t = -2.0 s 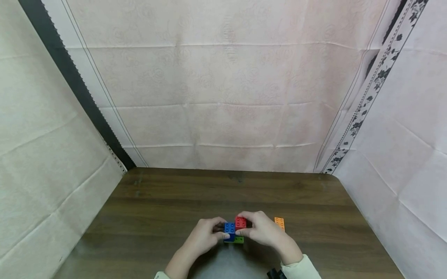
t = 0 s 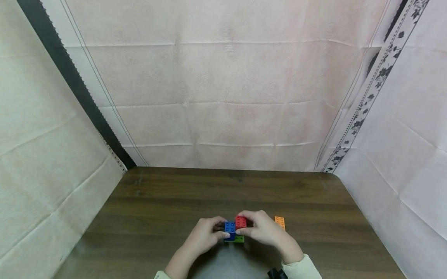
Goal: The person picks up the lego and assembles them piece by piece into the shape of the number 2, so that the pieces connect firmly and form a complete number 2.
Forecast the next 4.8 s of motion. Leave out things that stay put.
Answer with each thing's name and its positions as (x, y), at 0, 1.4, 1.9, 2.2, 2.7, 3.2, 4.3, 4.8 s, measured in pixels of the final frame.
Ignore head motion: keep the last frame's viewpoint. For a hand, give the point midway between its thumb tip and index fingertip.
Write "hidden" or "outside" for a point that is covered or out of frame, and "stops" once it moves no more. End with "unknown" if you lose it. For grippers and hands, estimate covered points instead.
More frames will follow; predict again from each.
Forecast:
orange lego brick: (280, 222) (280, 222) (280, 222) (280, 222) (280, 222) (278, 222) (275, 227) (269, 220)
right hand: (234, 227) (234, 227) (236, 226) (246, 223) (259, 216) (267, 224) (276, 228) (270, 223)

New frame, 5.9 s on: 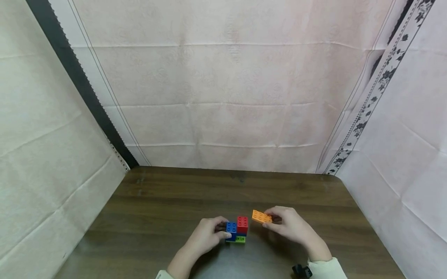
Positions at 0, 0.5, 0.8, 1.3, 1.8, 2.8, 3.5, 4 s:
orange lego brick: (262, 217) (252, 213) (244, 217) (239, 219) stops
right hand: (261, 221) (251, 216) (244, 219) (239, 221) stops

